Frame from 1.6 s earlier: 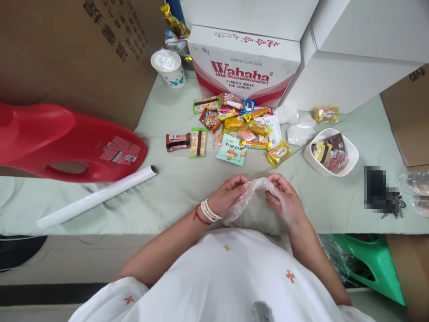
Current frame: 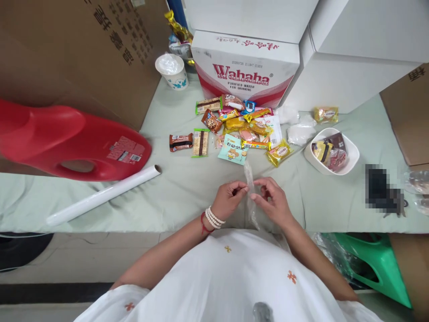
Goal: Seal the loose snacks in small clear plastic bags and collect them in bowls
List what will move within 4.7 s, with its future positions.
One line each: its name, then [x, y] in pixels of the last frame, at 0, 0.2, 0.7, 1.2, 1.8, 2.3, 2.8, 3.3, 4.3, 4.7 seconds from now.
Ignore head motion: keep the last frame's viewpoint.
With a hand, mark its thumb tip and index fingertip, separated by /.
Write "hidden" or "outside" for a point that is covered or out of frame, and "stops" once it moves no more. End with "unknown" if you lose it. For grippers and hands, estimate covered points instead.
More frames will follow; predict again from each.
clear plastic sheet: [251, 192] [250, 189] [249, 189] [253, 186] [248, 176] [245, 180] [233, 178] [239, 184] [246, 186] [244, 188]
left hand: [249, 188]/[249, 192] [248, 188]/[247, 192] [245, 186]/[242, 190] [235, 178]/[231, 183] [216, 159]/[212, 165] [199, 178]/[222, 181] [224, 172]/[222, 179] [223, 177]/[218, 182] [212, 194]/[216, 198] [221, 192]/[215, 176]
right hand: [254, 193]/[255, 184] [249, 192]/[252, 183] [247, 193]/[248, 185] [275, 177]/[275, 178] [282, 171]/[287, 175] [274, 169]/[279, 172] [280, 169]/[267, 174] [259, 181]/[263, 187] [273, 190]/[276, 191] [267, 190]/[272, 190]

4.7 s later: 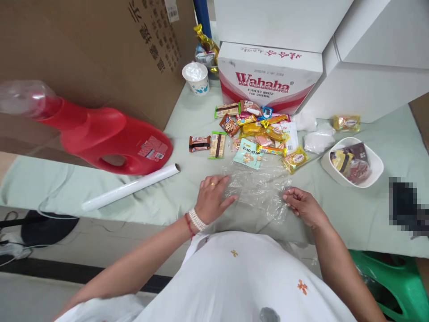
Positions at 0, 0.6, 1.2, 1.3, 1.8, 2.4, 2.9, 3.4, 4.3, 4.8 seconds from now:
clear plastic sheet: [258, 192] [251, 190] [260, 195] [261, 195] [255, 195] [255, 195] [255, 195] [255, 195] [250, 201] [251, 189]
green-edged wafer packet: [227, 111] [227, 111] [227, 111] [227, 111] [223, 111] [208, 143] [215, 149] [243, 179] [252, 193] [252, 193]
green-edged wafer packet: [217, 145] [217, 145] [217, 145] [217, 145] [217, 145] [217, 145] [214, 154] [242, 184] [252, 197] [252, 197]
left hand: [235, 195]/[230, 178] [205, 219]/[218, 206] [237, 218]/[235, 187] [236, 221]/[234, 188] [236, 222]/[235, 189] [234, 222]/[235, 190] [234, 222]/[235, 190] [233, 220]/[232, 189] [220, 226]/[223, 228] [225, 178]/[225, 176]
right hand: [281, 196]/[285, 197] [283, 195]/[287, 196] [296, 212]/[297, 210] [301, 204]/[304, 205] [227, 111]/[229, 107] [216, 132]/[210, 136] [221, 147]/[213, 144] [251, 188]/[253, 174] [276, 231]/[267, 227] [282, 187]/[278, 186]

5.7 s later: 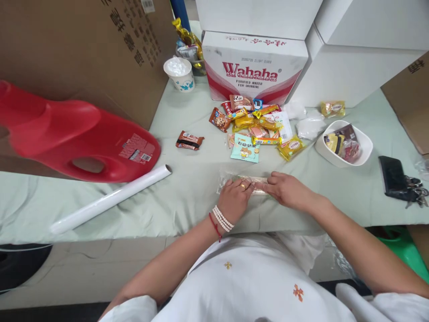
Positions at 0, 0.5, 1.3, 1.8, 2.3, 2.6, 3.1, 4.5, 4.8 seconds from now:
clear plastic sheet: [251, 186] [248, 189] [261, 189] [253, 189] [257, 187] [301, 174] [351, 134] [359, 137] [359, 137]
green-edged wafer packet: [255, 186] [252, 188] [260, 189] [253, 186] [256, 185] [301, 174] [351, 133] [359, 135] [359, 135]
green-edged wafer packet: [253, 192] [252, 192] [259, 193] [252, 193] [256, 188] [298, 177] [349, 137] hidden hidden
clear plastic sheet: [310, 129] [310, 129] [310, 129] [310, 129] [310, 129] [310, 129] [310, 129] [271, 191] [263, 186]
left hand: [248, 191]/[256, 187] [224, 172]/[218, 171] [250, 191]/[252, 192] [251, 192]/[245, 187] [258, 196]/[255, 199] [259, 210]/[258, 198] [219, 219]/[223, 211] [252, 185]/[248, 187] [253, 188]/[252, 187]
right hand: [267, 189]/[254, 185] [271, 195]/[255, 192] [277, 188]/[274, 174] [264, 188]/[261, 190] [251, 209]/[254, 186] [306, 182]/[309, 172] [359, 131]/[357, 131] [287, 189]/[287, 196] [292, 188]/[291, 186]

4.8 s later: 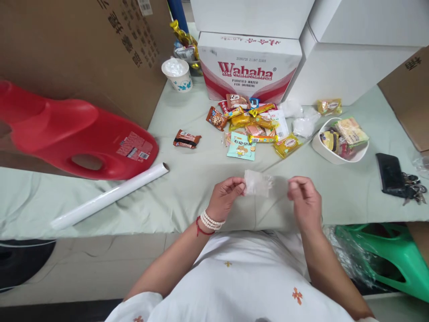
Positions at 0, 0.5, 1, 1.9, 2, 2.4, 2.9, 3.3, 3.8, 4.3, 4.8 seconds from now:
clear plastic sheet: [258, 183] [267, 201] [268, 206] [262, 176] [260, 177] [263, 179] [266, 181] [256, 174] [251, 179] [255, 189] [246, 196]
left hand: [246, 184]/[246, 184] [244, 178]/[241, 180] [252, 196]/[244, 207] [235, 183]/[237, 191] [238, 181]/[240, 186] [255, 180]/[251, 180] [265, 184]/[260, 191] [225, 172]/[218, 177] [233, 178]/[230, 162] [223, 212]/[232, 214] [231, 210]/[228, 212]
right hand: [285, 184]/[285, 182] [268, 183]/[268, 187] [278, 187]/[279, 190] [269, 183]/[271, 179] [268, 184]/[270, 180] [271, 186]/[271, 183] [267, 185]/[265, 187] [293, 181]/[293, 185] [278, 180]/[279, 181] [290, 176]/[290, 176] [264, 184]/[256, 181]

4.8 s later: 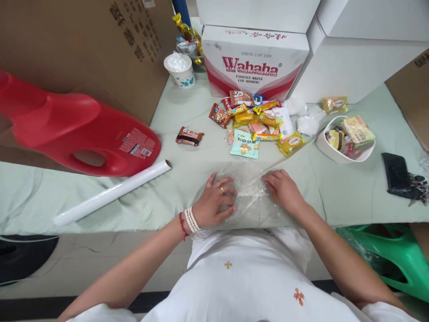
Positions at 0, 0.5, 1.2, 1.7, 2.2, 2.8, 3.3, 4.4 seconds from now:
brown nut-print snack packet: [220, 115] [220, 115] [220, 115] [191, 119] [211, 132] [264, 166] [248, 184] [250, 182]
brown black-striped snack packet: [190, 137] [190, 137] [190, 137] [190, 137] [210, 141] [263, 173] [246, 189] [250, 189]
left hand: [235, 209]/[231, 211] [219, 206]/[233, 187] [230, 201]/[232, 183] [232, 205]/[232, 182] [233, 198]/[230, 177] [234, 207]/[227, 179] [226, 209]/[221, 182] [220, 232]/[224, 220]
right hand: [267, 183]/[260, 180] [262, 187]/[251, 180] [244, 135]/[243, 135] [194, 126]/[196, 115] [209, 148]/[205, 136] [268, 177]/[260, 161] [257, 189]/[246, 177] [267, 214]/[261, 194]

